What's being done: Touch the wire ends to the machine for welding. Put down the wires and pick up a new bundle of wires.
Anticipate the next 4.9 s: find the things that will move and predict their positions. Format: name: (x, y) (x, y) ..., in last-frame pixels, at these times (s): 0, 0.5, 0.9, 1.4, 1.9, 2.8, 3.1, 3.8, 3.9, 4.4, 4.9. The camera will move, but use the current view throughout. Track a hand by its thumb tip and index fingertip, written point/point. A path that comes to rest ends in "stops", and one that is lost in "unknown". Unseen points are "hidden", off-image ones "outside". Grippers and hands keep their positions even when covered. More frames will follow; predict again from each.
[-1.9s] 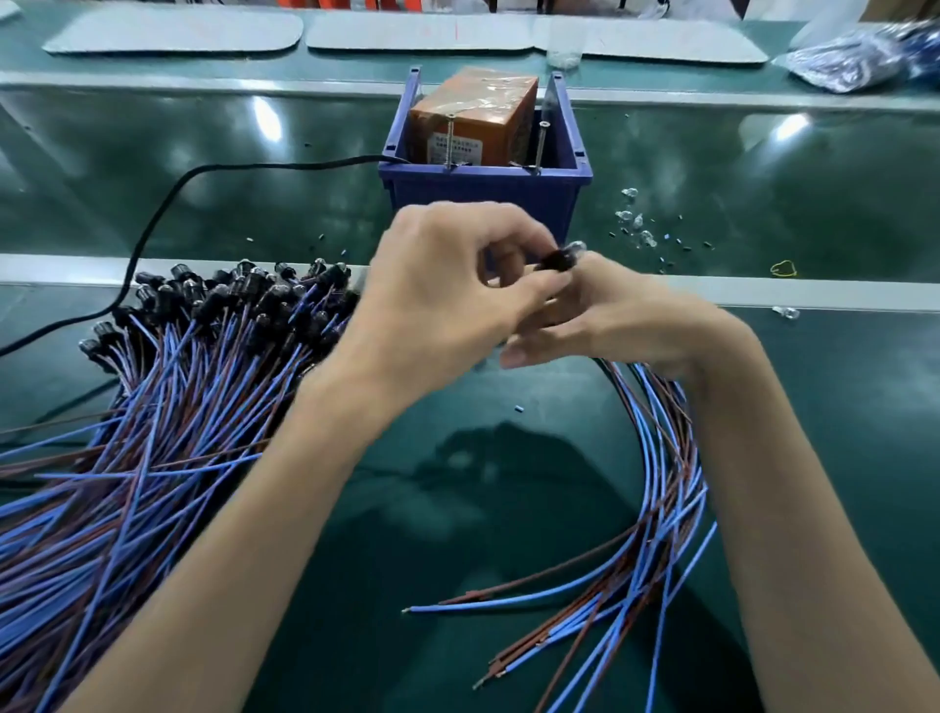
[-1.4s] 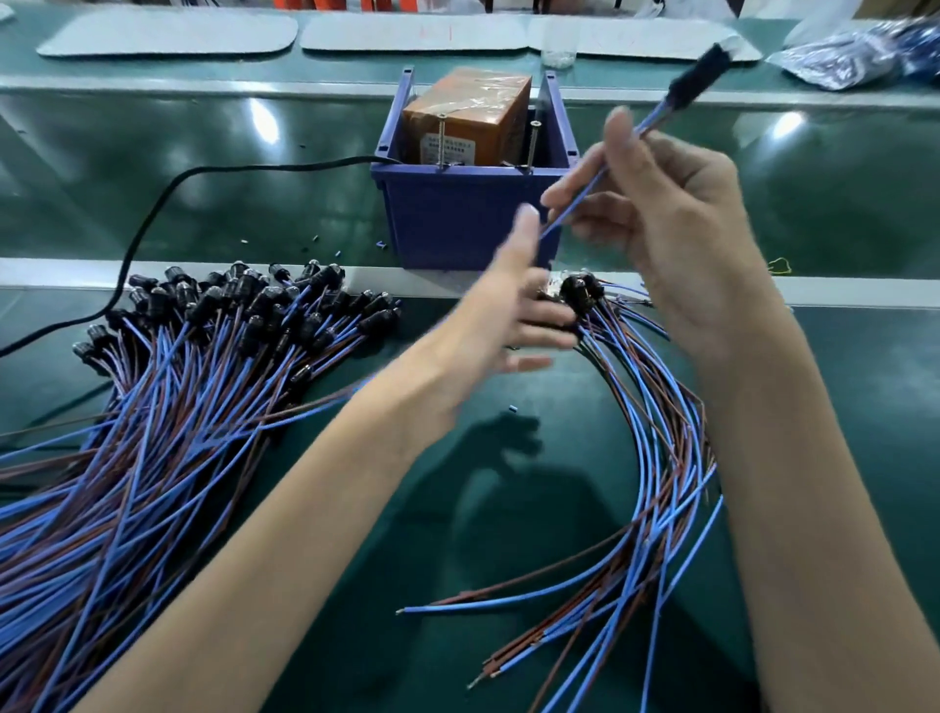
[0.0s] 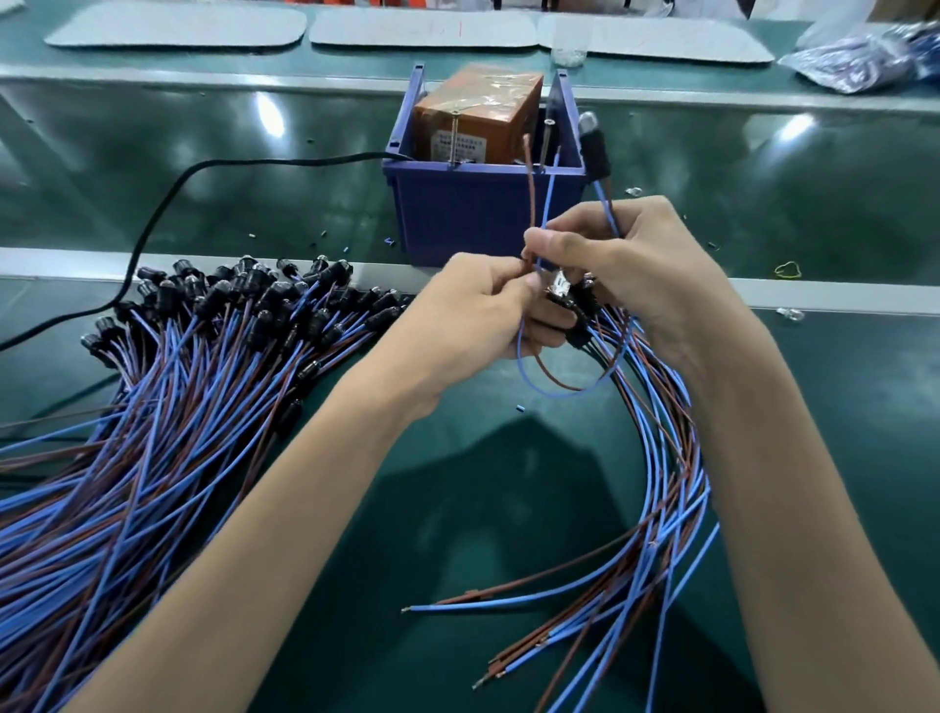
small bulb socket with blue and brown wires: (590, 387) (590, 378) (591, 351) (593, 323) (585, 327) (587, 332) (587, 333) (592, 408) (597, 418) (604, 383) (613, 430)
left hand: (539, 273)/(573, 294) (552, 275)/(549, 284) (480, 223)/(483, 228) (436, 229)/(428, 208) (428, 242)/(427, 204) (434, 251)/(436, 211) (435, 251)/(435, 210) (430, 364)/(443, 364) (409, 376)/(411, 372) (555, 422)/(554, 412) (596, 507)/(561, 505)
right hand: (521, 237)/(532, 256) (519, 230)/(517, 264) (587, 191)/(582, 224) (609, 218)/(589, 194) (600, 217)/(581, 191) (589, 212)/(568, 199) (588, 215)/(568, 199) (548, 259)/(529, 292) (549, 266)/(534, 319) (584, 235)/(565, 278) (589, 288)/(599, 296)

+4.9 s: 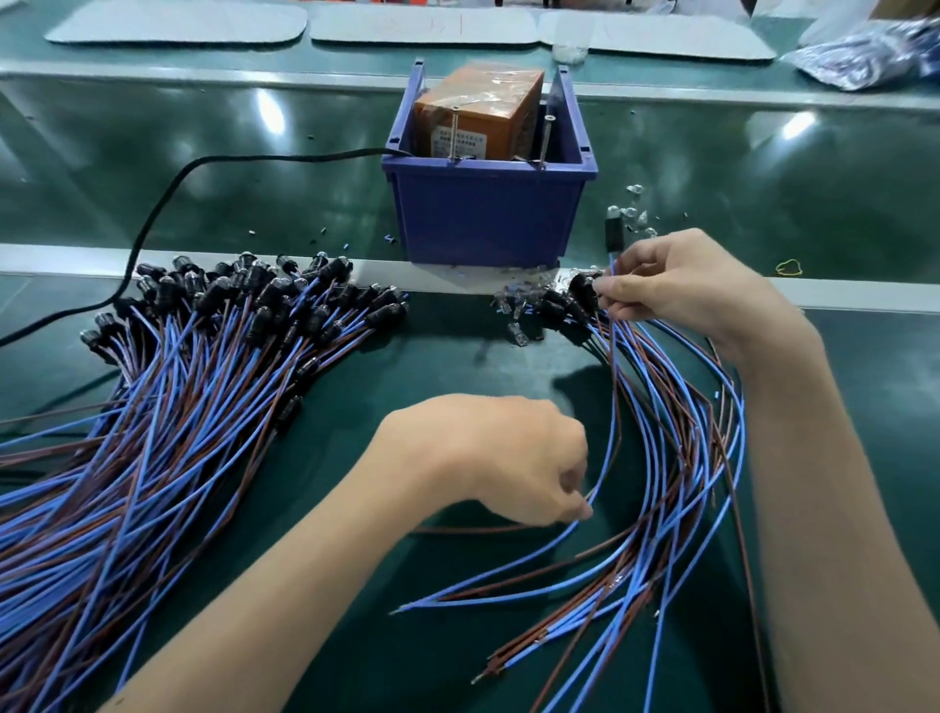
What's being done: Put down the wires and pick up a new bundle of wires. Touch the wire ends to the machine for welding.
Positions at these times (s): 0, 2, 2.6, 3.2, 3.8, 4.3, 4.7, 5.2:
small bulb socket with blue and brown wires: hidden (543, 174) (561, 225) (589, 283) (640, 396) (631, 415) (621, 382) (601, 338)
left hand: (595, 503)/(560, 501) (567, 185)/(613, 270) (439, 233)/(487, 227) (432, 252)/(458, 216) (574, 288)/(610, 320) (570, 324)/(585, 357) (536, 269)/(549, 294) (487, 230)/(478, 214)
right hand: (589, 285)/(599, 292) (560, 144)/(547, 163) (740, 64)/(720, 148) (681, 103)/(694, 177) (568, 192)/(562, 225) (525, 287)/(530, 284) (567, 207)/(582, 212) (605, 200)/(583, 198)

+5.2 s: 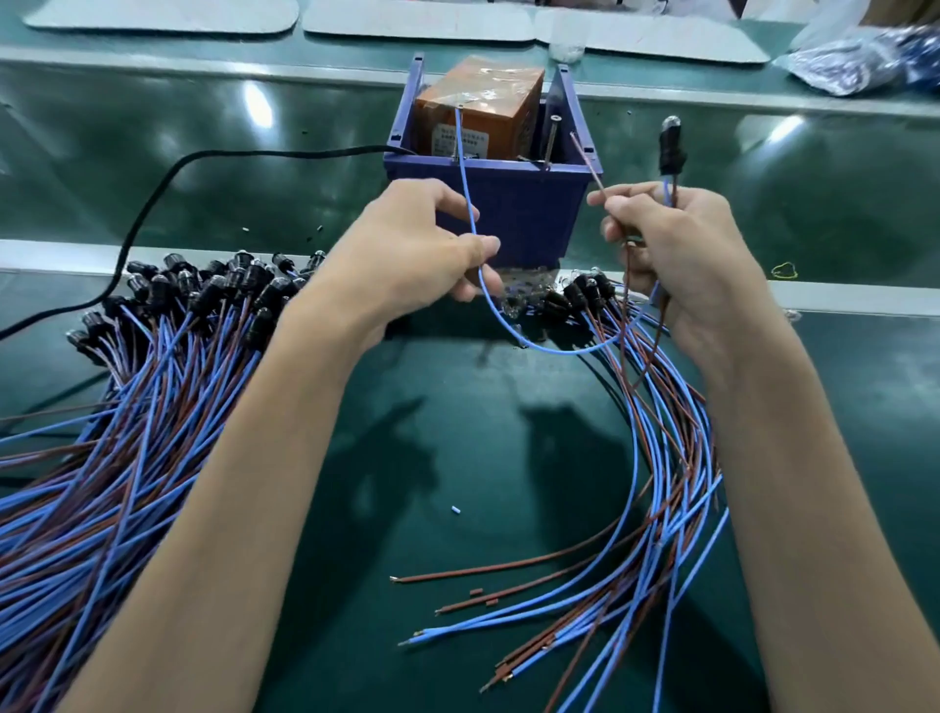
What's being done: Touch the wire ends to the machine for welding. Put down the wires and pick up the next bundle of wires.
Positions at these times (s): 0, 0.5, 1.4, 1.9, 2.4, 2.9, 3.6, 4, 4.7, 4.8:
small bulb socket with blue and brown wires: (605, 343) (585, 324) (582, 314) (594, 313) (594, 312) (593, 313) (599, 436) (611, 399) (594, 316) (594, 313)
left hand: (493, 234)/(482, 217) (442, 219)/(461, 198) (421, 223)/(454, 231) (430, 226)/(462, 242) (430, 219)/(451, 245) (427, 223)/(453, 245) (531, 362)/(497, 352) (581, 401)/(511, 412) (542, 373)/(527, 382) (551, 367)/(526, 375)
right hand: (610, 204)/(589, 202) (599, 223)/(577, 193) (592, 218)/(564, 185) (598, 222)/(566, 182) (594, 215)/(563, 175) (594, 216)/(561, 176) (531, 263)/(505, 307) (566, 225)/(558, 286) (690, 154)/(672, 194) (661, 172)/(668, 194)

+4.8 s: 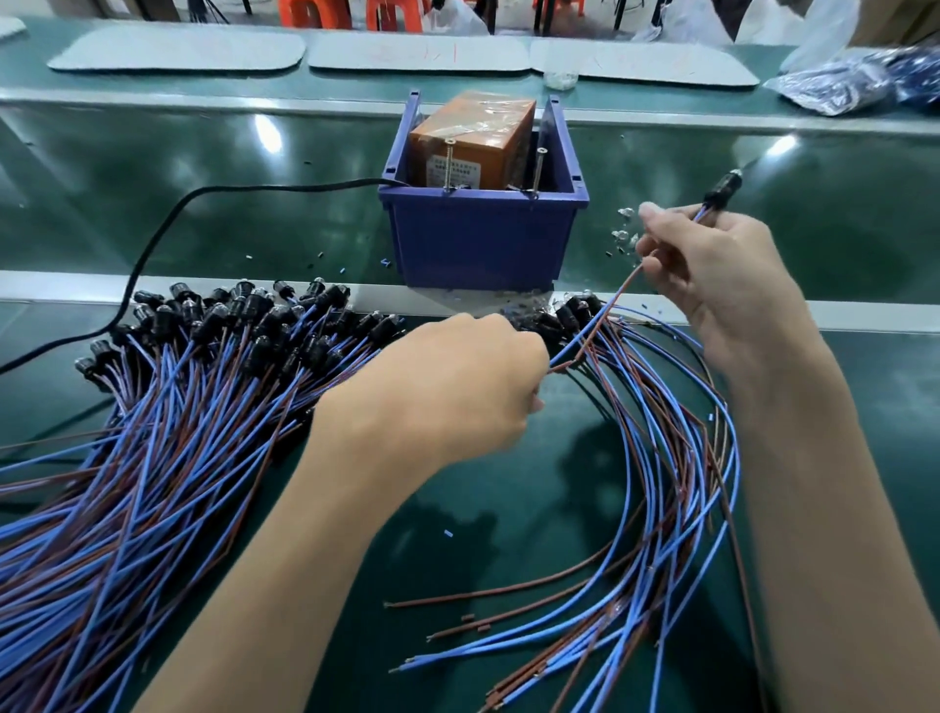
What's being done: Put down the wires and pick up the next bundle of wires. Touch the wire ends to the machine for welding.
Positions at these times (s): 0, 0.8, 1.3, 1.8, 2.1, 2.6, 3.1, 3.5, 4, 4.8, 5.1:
small bulb socket with blue and brown wires: (582, 337) (622, 432) hidden hidden hidden hidden hidden hidden hidden hidden hidden
small bulb socket with blue and brown wires: hidden hidden hidden hidden hidden hidden (472, 252) (576, 237) (483, 264) (508, 241) (541, 298)
left hand: (540, 390)/(516, 398) (624, 536)/(577, 492) (373, 372)/(352, 335) (351, 368)/(344, 338) (351, 370)/(341, 333) (369, 360)/(353, 339) (482, 256)/(467, 255) (538, 260)/(540, 253) (546, 218)/(563, 255) (380, 270)/(423, 247) (378, 245)/(398, 214)
right hand: (643, 199)/(651, 220) (576, 345)/(600, 350) (573, 370)/(587, 353) (565, 338)/(585, 345) (561, 333)/(579, 340) (554, 334)/(569, 343) (514, 303)/(510, 314) (524, 243)/(498, 251) (582, 170)/(536, 218) (718, 129)/(679, 177) (727, 136)/(707, 186)

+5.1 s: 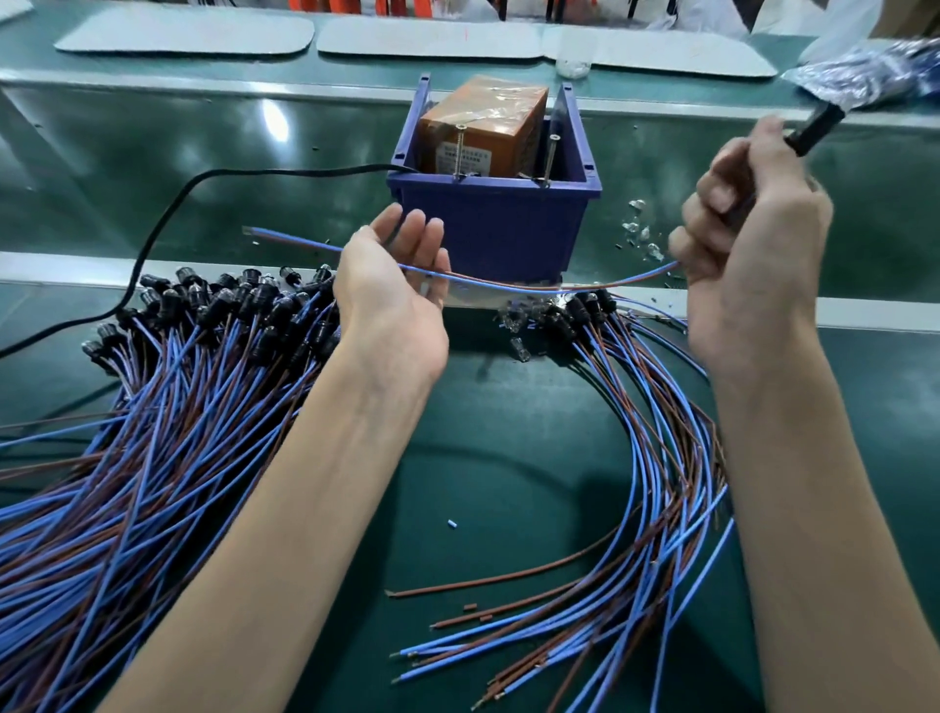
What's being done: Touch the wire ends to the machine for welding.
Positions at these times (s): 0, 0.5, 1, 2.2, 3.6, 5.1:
small bulb socket with blue and brown wires: (551, 288) (555, 372) (567, 384) (577, 349) (563, 348) (567, 347)
left hand: (386, 232)/(408, 200) (510, 170)/(563, 161) (550, 209)/(581, 199) (446, 219)/(458, 194) (433, 232)/(445, 210) (437, 238)/(459, 222)
right hand: (748, 124)/(727, 174) (525, 275)/(520, 257) (532, 247)/(531, 253) (623, 229)/(597, 212) (600, 231)/(576, 197) (610, 232)/(578, 202)

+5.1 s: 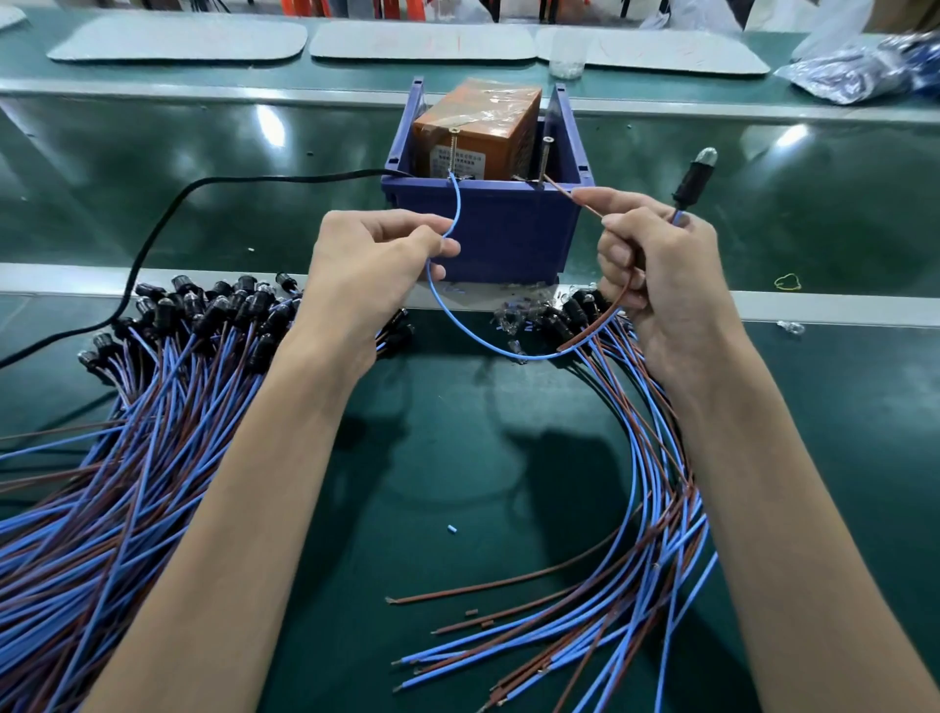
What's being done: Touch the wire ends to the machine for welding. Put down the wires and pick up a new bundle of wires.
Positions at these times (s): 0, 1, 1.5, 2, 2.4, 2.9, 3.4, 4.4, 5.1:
small bulb socket with blue and brown wires: (564, 350) (564, 347) (562, 347) (559, 338) (557, 343) (577, 451) (542, 424) hidden hidden
left hand: (432, 243)/(453, 227) (434, 235)/(455, 218) (422, 222)/(440, 205) (391, 228)/(410, 212) (395, 229)/(414, 214) (488, 383)/(486, 367) (542, 462)/(510, 458) (413, 352)/(398, 338) (404, 333)/(397, 321)
right hand: (605, 234)/(572, 204) (616, 225)/(584, 197) (603, 238)/(564, 211) (601, 236)/(565, 209) (599, 236)/(560, 212) (519, 263)/(509, 326) (566, 260)/(575, 289) (592, 385)/(579, 379) (552, 380)/(540, 361)

